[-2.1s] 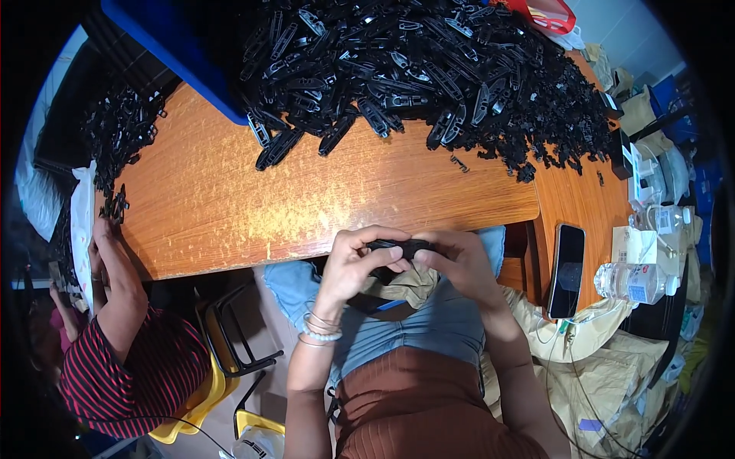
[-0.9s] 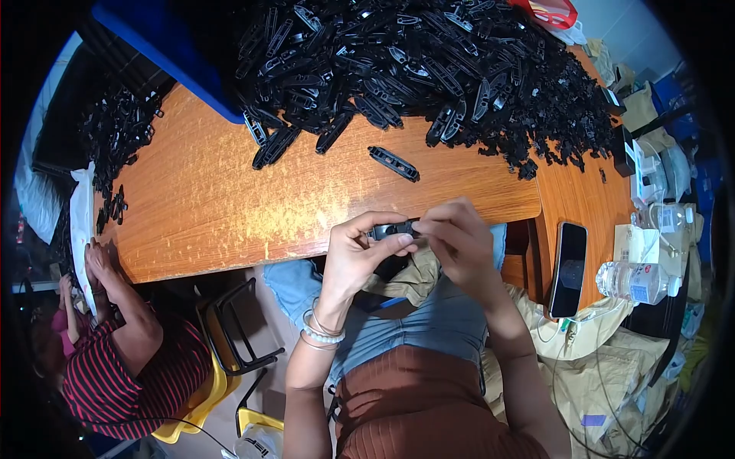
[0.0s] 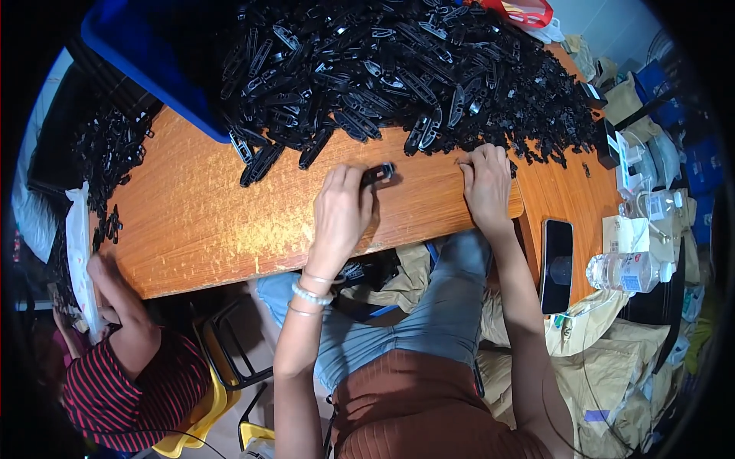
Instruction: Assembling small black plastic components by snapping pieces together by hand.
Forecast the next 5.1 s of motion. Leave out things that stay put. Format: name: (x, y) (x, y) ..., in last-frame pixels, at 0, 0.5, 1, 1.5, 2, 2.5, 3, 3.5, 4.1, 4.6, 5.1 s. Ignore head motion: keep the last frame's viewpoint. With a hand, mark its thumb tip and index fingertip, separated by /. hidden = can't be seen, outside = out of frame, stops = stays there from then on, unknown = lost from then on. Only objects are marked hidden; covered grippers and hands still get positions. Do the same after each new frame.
black oval plastic shell: (374, 174) (381, 234) (374, 238) hidden hidden hidden hidden hidden hidden hidden hidden
black oval plastic shell: (315, 147) (315, 147) (315, 147) (315, 147) (327, 174) (353, 216) (360, 245) (354, 246) hidden hidden hidden
black oval plastic shell: (268, 162) (268, 162) (268, 162) (268, 162) (268, 162) (268, 162) (268, 162) (268, 162) (268, 156) (303, 183) (348, 234)
small black plastic clip: (464, 162) (404, 228) hidden hidden hidden hidden hidden hidden hidden hidden hidden
small black plastic clip: hidden hidden hidden hidden hidden (441, 175) (381, 238) (375, 239) hidden hidden hidden
small black plastic clip: hidden hidden hidden hidden hidden hidden hidden hidden hidden (416, 167) (372, 224)
left hand: (368, 190)/(367, 168) (386, 244)/(377, 225) (383, 246)/(371, 229) (324, 168)/(311, 161) (326, 188)/(312, 180) (357, 230)/(347, 213) (372, 253)/(368, 236) (370, 253)/(366, 235) (275, 170)/(264, 153) (303, 197)/(300, 183) (363, 243)/(362, 219)
right hand: (468, 161)/(472, 155) (417, 229)/(411, 222) (401, 240)/(403, 220) (416, 249)/(411, 236) (455, 155)/(460, 147) (442, 183)/(446, 174) (391, 236)/(395, 232) (386, 244)/(387, 237) (388, 265)/(380, 260) (422, 173)/(422, 169) (386, 224)/(381, 215)

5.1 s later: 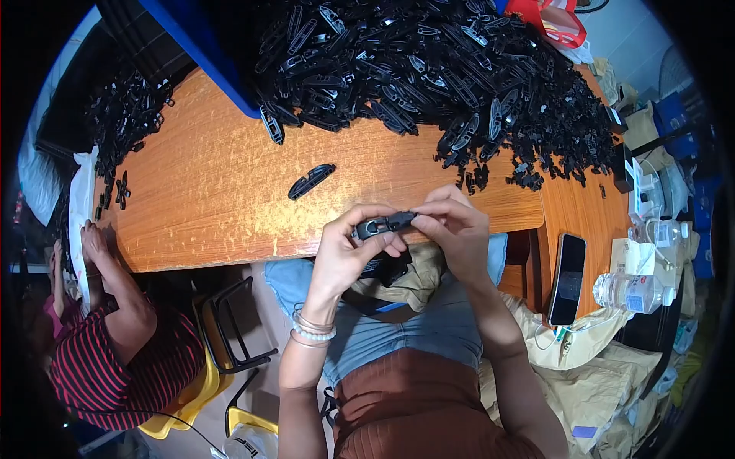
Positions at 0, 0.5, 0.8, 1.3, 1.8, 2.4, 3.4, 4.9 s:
black oval plastic shell: (382, 225) (384, 231) (387, 262) hidden hidden hidden hidden hidden
black oval plastic shell: (311, 181) (311, 181) (311, 181) (343, 192) (384, 229) (405, 246) hidden hidden
black oval plastic shell: (272, 124) (272, 124) (272, 124) (272, 124) (272, 124) (272, 124) (347, 193) (396, 233)
small black plastic clip: hidden hidden hidden (444, 160) (396, 223) hidden hidden hidden
left hand: (393, 236)/(394, 213) (391, 240)/(391, 224) (378, 233)/(385, 229) (346, 205)/(334, 195) (392, 237)/(388, 216) (398, 233)/(408, 218) (351, 211)/(342, 198) (396, 242)/(398, 229)
right hand: (418, 219)/(415, 210) (410, 238)/(409, 219) (413, 258)/(404, 241) (459, 159)/(455, 148) (410, 224)/(405, 215) (421, 257)/(409, 234) (461, 168)/(461, 159) (415, 241)/(411, 225)

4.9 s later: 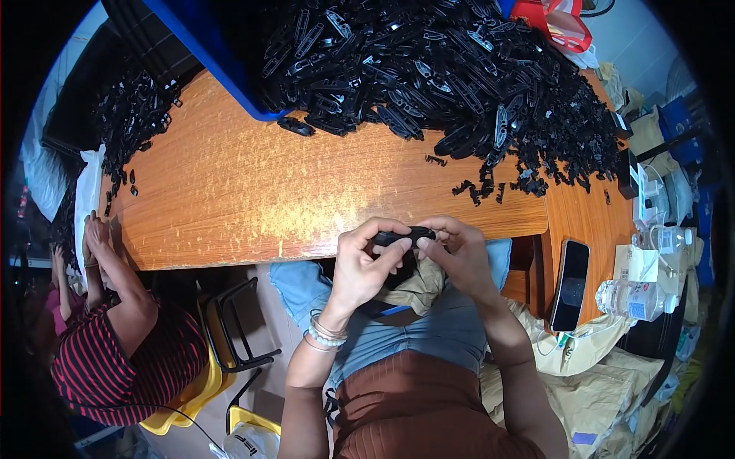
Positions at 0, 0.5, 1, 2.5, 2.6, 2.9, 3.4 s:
black oval plastic shell: (295, 126) (299, 127) (367, 198) hidden hidden hidden hidden
black oval plastic shell: (452, 139) (452, 139) (452, 139) (439, 144) (433, 147) (407, 189) (410, 228)
small black plastic clip: (462, 187) (443, 187) (422, 186) hidden hidden hidden hidden
small black plastic clip: (435, 161) (435, 161) hidden (457, 187) (458, 189) (460, 182) (424, 224)
left hand: (402, 245)/(404, 233) (297, 142)/(295, 118) (370, 205)/(364, 190) (431, 157)/(433, 137) (425, 161)/(426, 143) (402, 201)/(397, 184) (411, 238)/(409, 218)
right hand: (421, 246)/(417, 229) (442, 199)/(441, 192) (435, 193)/(438, 187) (459, 191)/(462, 186) (460, 191)/(463, 186) (466, 185)/(469, 179) (438, 223)/(436, 217)

